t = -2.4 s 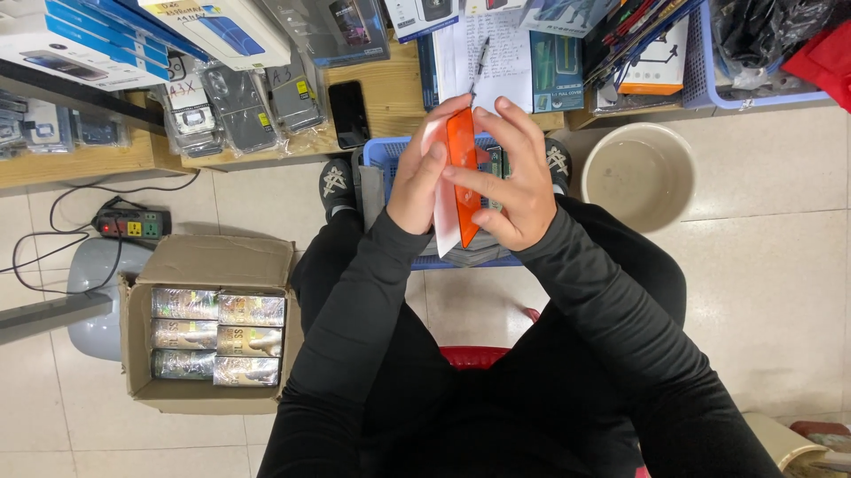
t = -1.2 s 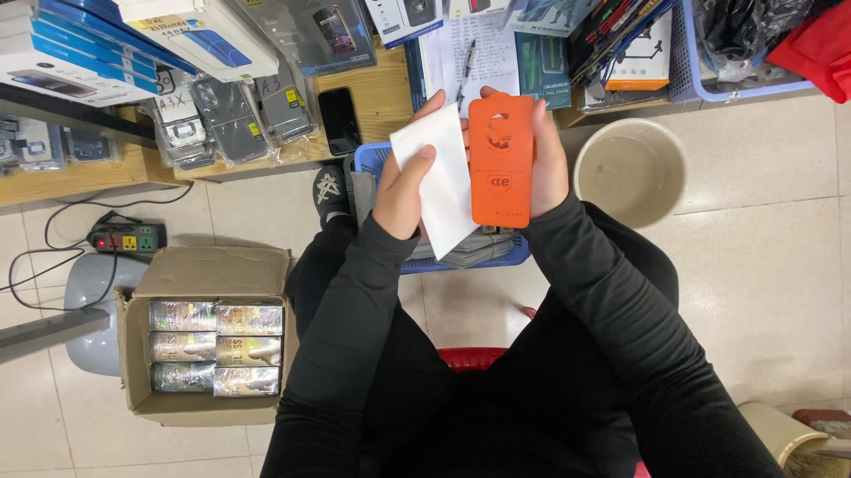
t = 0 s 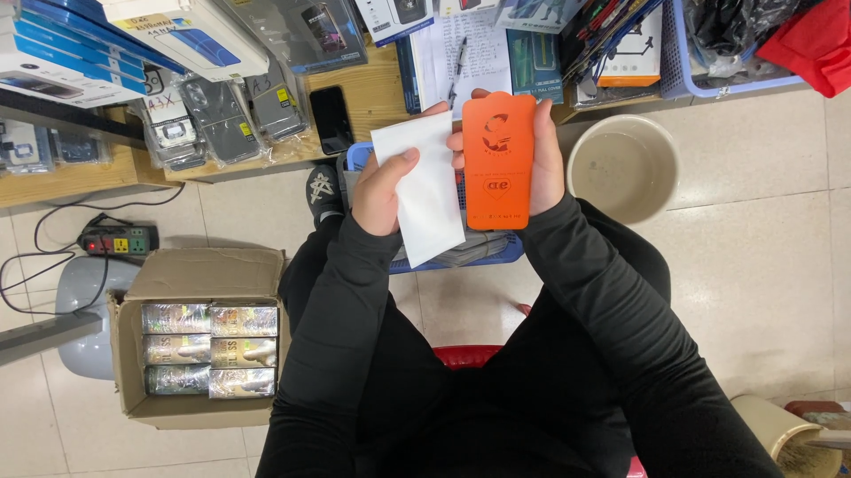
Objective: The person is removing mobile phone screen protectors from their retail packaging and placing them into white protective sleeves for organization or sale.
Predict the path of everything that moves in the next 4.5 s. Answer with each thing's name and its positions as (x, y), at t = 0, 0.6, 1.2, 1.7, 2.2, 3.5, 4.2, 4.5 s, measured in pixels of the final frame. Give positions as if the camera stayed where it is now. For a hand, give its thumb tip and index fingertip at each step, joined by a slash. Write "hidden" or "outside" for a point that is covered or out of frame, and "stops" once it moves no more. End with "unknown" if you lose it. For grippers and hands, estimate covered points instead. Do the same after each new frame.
orange screen protector: (499, 162) (495, 165) (491, 158) (454, 150) (437, 162) (423, 159) (425, 162) (430, 165)
white protective sleeve: (420, 187) (417, 188) (421, 181) (444, 180) (427, 192) stops
left hand: (427, 153)/(449, 111) (425, 156)/(447, 118) (422, 149)/(438, 100) (460, 154)/(464, 112) (400, 145)/(464, 122) (383, 140)/(450, 122) (384, 143)/(455, 123) (390, 147)/(459, 125)
right hand: (551, 109)/(474, 95) (552, 117)/(473, 100) (541, 104)/(464, 97) (464, 137)/(478, 88) (517, 100)/(519, 91) (488, 113)/(515, 72) (484, 117)/(512, 79) (482, 119)/(509, 81)

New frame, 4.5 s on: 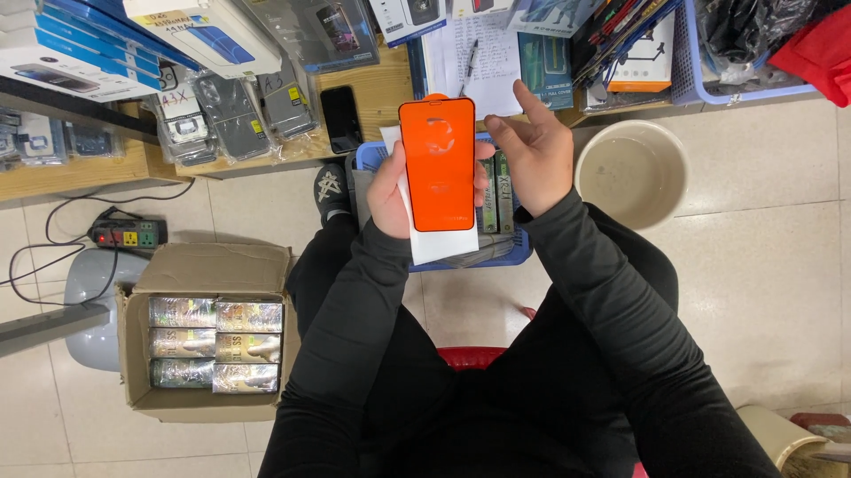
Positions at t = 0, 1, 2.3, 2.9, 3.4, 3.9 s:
orange screen protector: (440, 165) (457, 167) (503, 136) (469, 184) (459, 177) (430, 169)
white protective sleeve: (431, 193) (441, 192) (467, 159) (469, 182) (458, 172) (429, 163)
left hand: (402, 146)/(470, 125) (428, 151)/(484, 125) (475, 160)/(474, 160) (484, 152)/(469, 157) (471, 135)/(455, 139) (352, 90)/(385, 90)
right hand: (493, 120)/(520, 83) (520, 112)/(515, 79) (583, 74)/(591, 48) (485, 146)/(474, 121) (476, 148)/(483, 102) (426, 219)/(424, 227)

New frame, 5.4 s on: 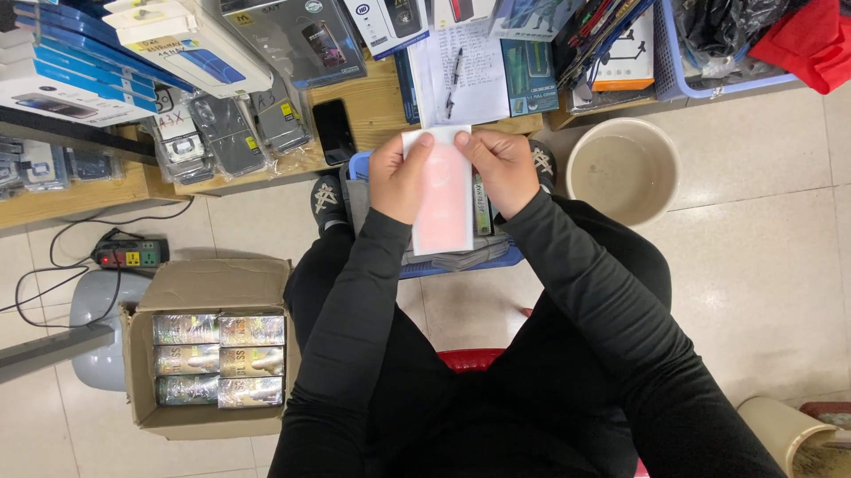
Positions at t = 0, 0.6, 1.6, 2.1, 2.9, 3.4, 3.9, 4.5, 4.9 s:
orange screen protector: (440, 194) (389, 157) (414, 200) (403, 201) (451, 172) hidden hidden (445, 474) (456, 468)
white protective sleeve: (440, 190) (388, 153) (414, 196) (404, 197) (453, 166) hidden hidden (445, 470) (456, 464)
stack of sleeved screen protectors: hidden (419, 225) (415, 203) (404, 199) (454, 167) (327, 399) (331, 394) (435, 465) (437, 463)
left hand: (432, 137)/(433, 155) (312, 111)/(325, 94) (435, 216)/(393, 183) (426, 217)/(380, 188) (489, 191)/(415, 149) (345, 392)/(307, 380) (352, 399)/(299, 374) outside/(465, 431) (433, 470)/(433, 406)
right hand: (466, 134)/(464, 164) (430, 193)/(431, 211) (477, 186)/(472, 172) (477, 187)/(478, 168) (473, 175)/(477, 168) (352, 417)/(336, 363) (362, 410)/(359, 368) outside/(457, 456) outside

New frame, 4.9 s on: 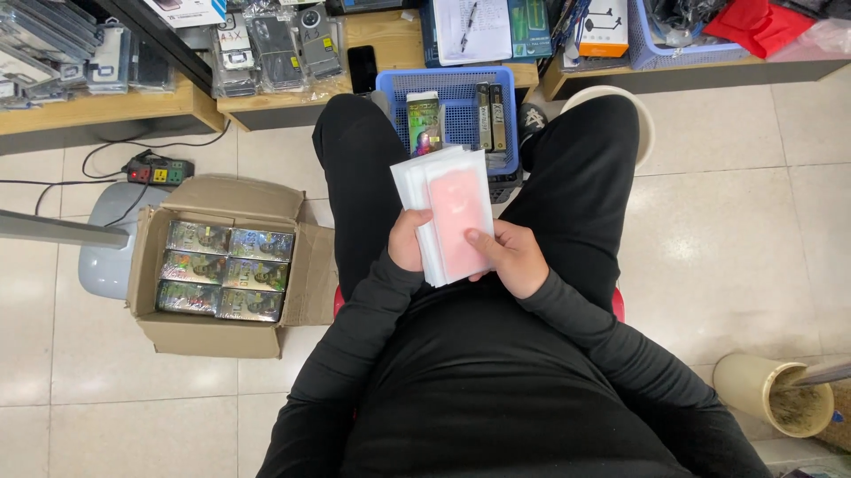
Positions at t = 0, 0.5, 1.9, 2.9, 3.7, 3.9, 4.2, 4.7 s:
orange screen protector: (459, 223) (480, 217) (484, 219) (484, 217) (486, 214) (486, 211) (481, 213) (497, 206)
white protective sleeve: (459, 219) (480, 212) (484, 214) (485, 212) (488, 209) (490, 206) (483, 209) (499, 201)
right hand: (467, 230)/(464, 241) (491, 218)/(496, 233) (489, 208)/(487, 219) (485, 210)/(486, 216) (493, 211)/(489, 221) (493, 209)/(490, 225) (487, 214)/(483, 233) (503, 200)/(493, 212)

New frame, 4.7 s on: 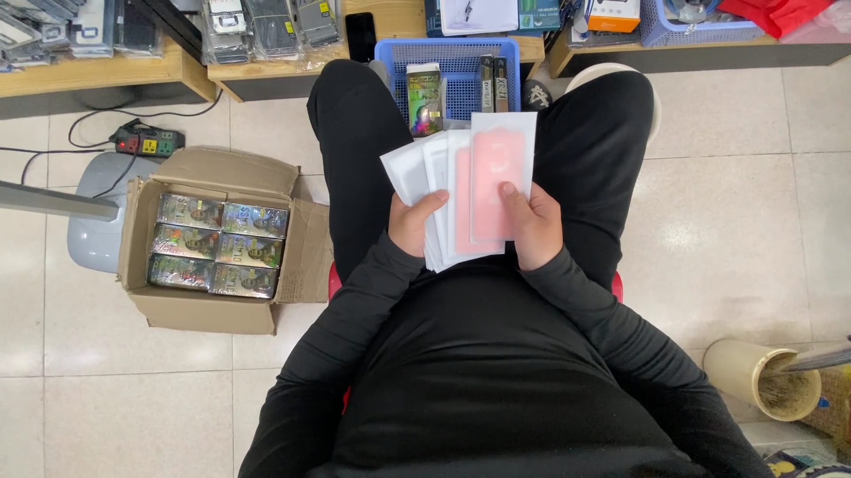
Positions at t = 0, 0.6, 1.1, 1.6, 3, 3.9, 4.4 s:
orange screen protector: (499, 183) (486, 192) (493, 192) (482, 215) (496, 212) (492, 212) (503, 202)
white protective sleeve: (501, 178) (487, 187) (495, 188) (484, 211) (498, 209) (495, 208) (507, 198)
stack of sleeved screen protectors: (459, 194) (457, 198) (460, 199) (459, 212) (463, 209) (462, 209) (466, 201)
left hand: (453, 192)/(432, 157) (463, 191)/(444, 157) (448, 193)/(436, 172) (464, 195)/(449, 169) (456, 196)/(445, 165) (448, 188)/(444, 163) (435, 186)/(438, 171)
right hand: (505, 177)/(494, 189) (489, 187)/(483, 198) (498, 183)/(492, 185) (487, 214)/(483, 198) (493, 196)/(492, 199) (489, 198)/(489, 202) (507, 186)/(503, 185)

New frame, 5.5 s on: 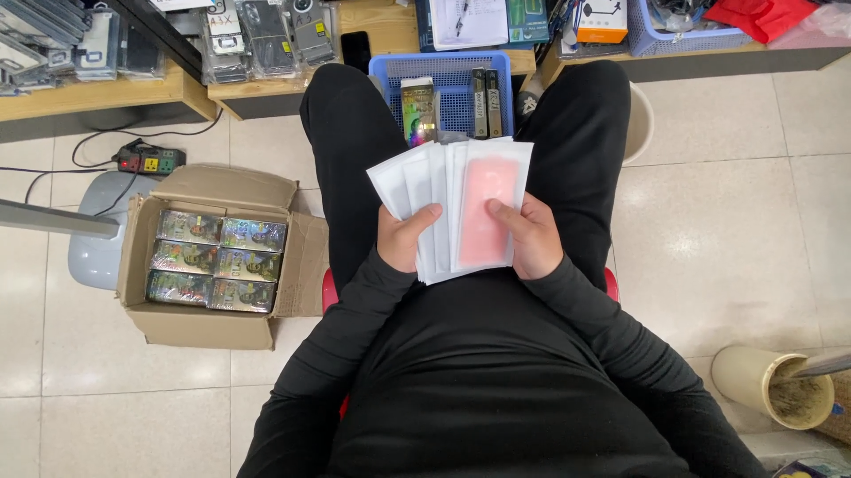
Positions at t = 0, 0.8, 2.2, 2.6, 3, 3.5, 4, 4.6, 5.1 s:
orange screen protector: (487, 210) (488, 209) (488, 207) (487, 208) (514, 192) (482, 209) (501, 198) (494, 201) (507, 193)
white protective sleeve: (491, 206) (492, 205) (492, 203) (490, 204) (517, 187) (485, 205) (505, 194) (497, 197) (511, 189)
stack of sleeved screen protectors: (451, 208) (452, 208) (454, 206) (453, 207) (469, 198) (453, 207) (462, 199) (458, 199) (468, 191)
left hand: (441, 207)/(422, 170) (447, 206)/(426, 170) (428, 187)/(434, 174) (427, 191)/(432, 173) (418, 189)/(431, 178) (439, 187)/(432, 175) (432, 186)/(434, 176) (417, 176)/(427, 174) (419, 180)/(415, 159)
right hand: (486, 195)/(483, 195) (487, 192)/(483, 193) (494, 192)/(486, 187) (489, 193)/(482, 191) (528, 178)/(523, 172) (483, 193)/(479, 185) (509, 184)/(508, 173) (499, 188)/(495, 174) (515, 183)/(517, 161)

